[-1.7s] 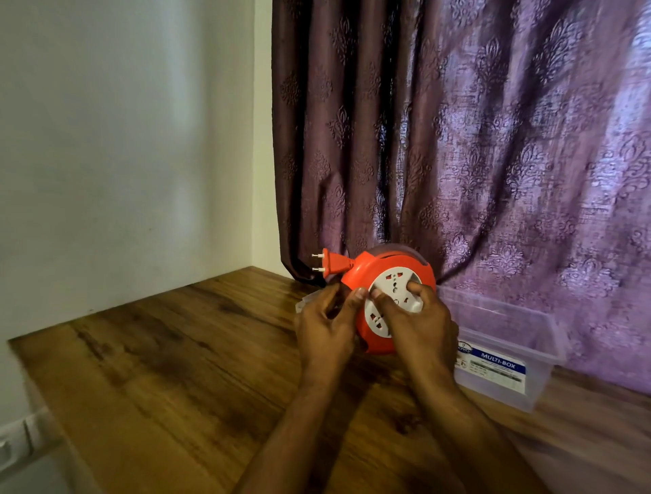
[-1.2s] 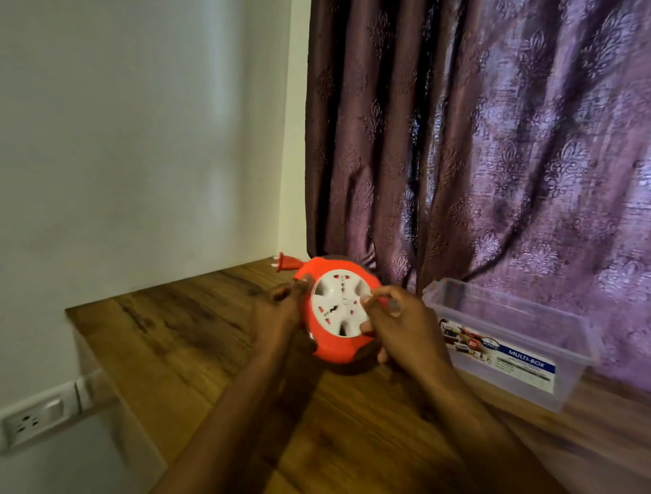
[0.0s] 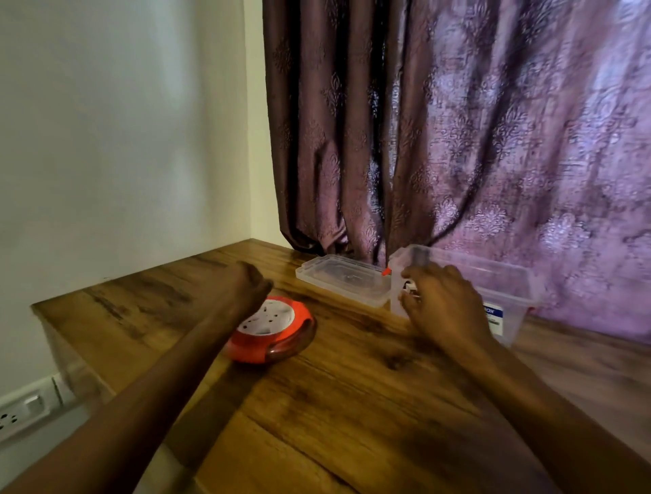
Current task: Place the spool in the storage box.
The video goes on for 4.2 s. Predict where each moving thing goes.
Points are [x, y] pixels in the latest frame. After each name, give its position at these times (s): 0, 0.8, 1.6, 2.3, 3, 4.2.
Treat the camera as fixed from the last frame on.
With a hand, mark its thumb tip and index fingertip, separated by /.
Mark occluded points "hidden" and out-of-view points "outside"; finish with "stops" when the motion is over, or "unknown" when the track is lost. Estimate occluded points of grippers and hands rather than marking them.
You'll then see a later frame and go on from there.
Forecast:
orange and white extension cord spool: [270, 326] [270, 326] [270, 326] [262, 324] [257, 279] [395, 320]
clear plastic storage box with orange handles: [468, 297] [453, 352] [365, 376] [345, 371] stops
left hand: [271, 279]/[257, 288] [385, 290]/[382, 306] [321, 302]/[315, 315] [236, 312]/[221, 330] [233, 276]/[221, 277] [343, 254]/[330, 312]
right hand: [402, 292]/[404, 268] [362, 363]/[370, 283] [283, 400]/[267, 332] [294, 291]/[302, 291] [287, 264]/[289, 251] [396, 276]/[381, 259]

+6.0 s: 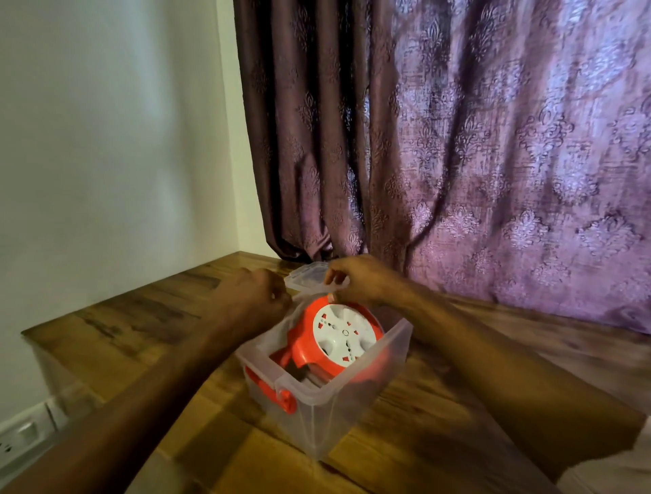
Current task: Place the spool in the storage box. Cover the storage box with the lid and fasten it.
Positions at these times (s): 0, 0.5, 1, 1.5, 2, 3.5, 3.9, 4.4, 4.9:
clear plastic lid: [315, 277] [331, 277] [330, 264] [347, 202] [349, 293] [318, 327] [320, 326] [320, 327] [325, 332]
left hand: [289, 291]/[285, 300] [283, 282]/[289, 279] [267, 276]/[274, 275] [272, 228]/[258, 206] [257, 264]/[252, 288] [247, 324]/[228, 318] [251, 327]/[259, 347] [243, 343]/[247, 326] [272, 326]/[275, 333]
right hand: [329, 294]/[326, 282] [379, 292]/[371, 289] [377, 267]/[373, 264] [401, 143]/[396, 151] [378, 220]/[381, 221] [355, 271]/[368, 273] stops

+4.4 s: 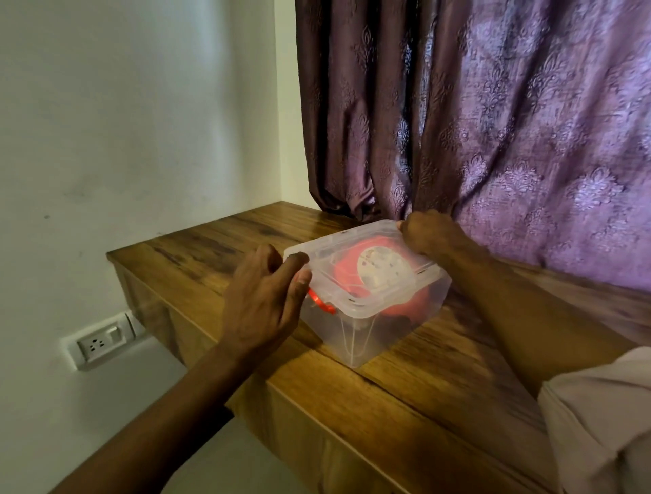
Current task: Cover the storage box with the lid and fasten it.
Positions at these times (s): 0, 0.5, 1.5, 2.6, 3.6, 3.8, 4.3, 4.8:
orange and white extension cord spool: [380, 273] [380, 273] [372, 271] [351, 257] [351, 257] [351, 257] [349, 251] [338, 243]
clear plastic storage box with orange handles: [368, 306] [368, 306] [362, 284] [332, 273] [332, 273] [332, 273] [339, 274] [332, 256]
clear plastic lid: [366, 265] [370, 271] [361, 247] [337, 239] [339, 237] [337, 237] [336, 235] [331, 224]
left hand: [301, 267]/[301, 257] [326, 256]/[326, 265] [331, 258]/[330, 242] [422, 272]/[400, 246] [419, 261]/[400, 268] [419, 259]/[399, 268] [350, 255]/[358, 257] [322, 252]/[321, 226]
right hand: [403, 224]/[413, 226] [399, 221]/[409, 225] [418, 250]/[415, 258] [403, 242]/[409, 262] [435, 199]/[413, 235] [433, 200]/[412, 236] [402, 223]/[386, 249] [389, 218]/[389, 230]

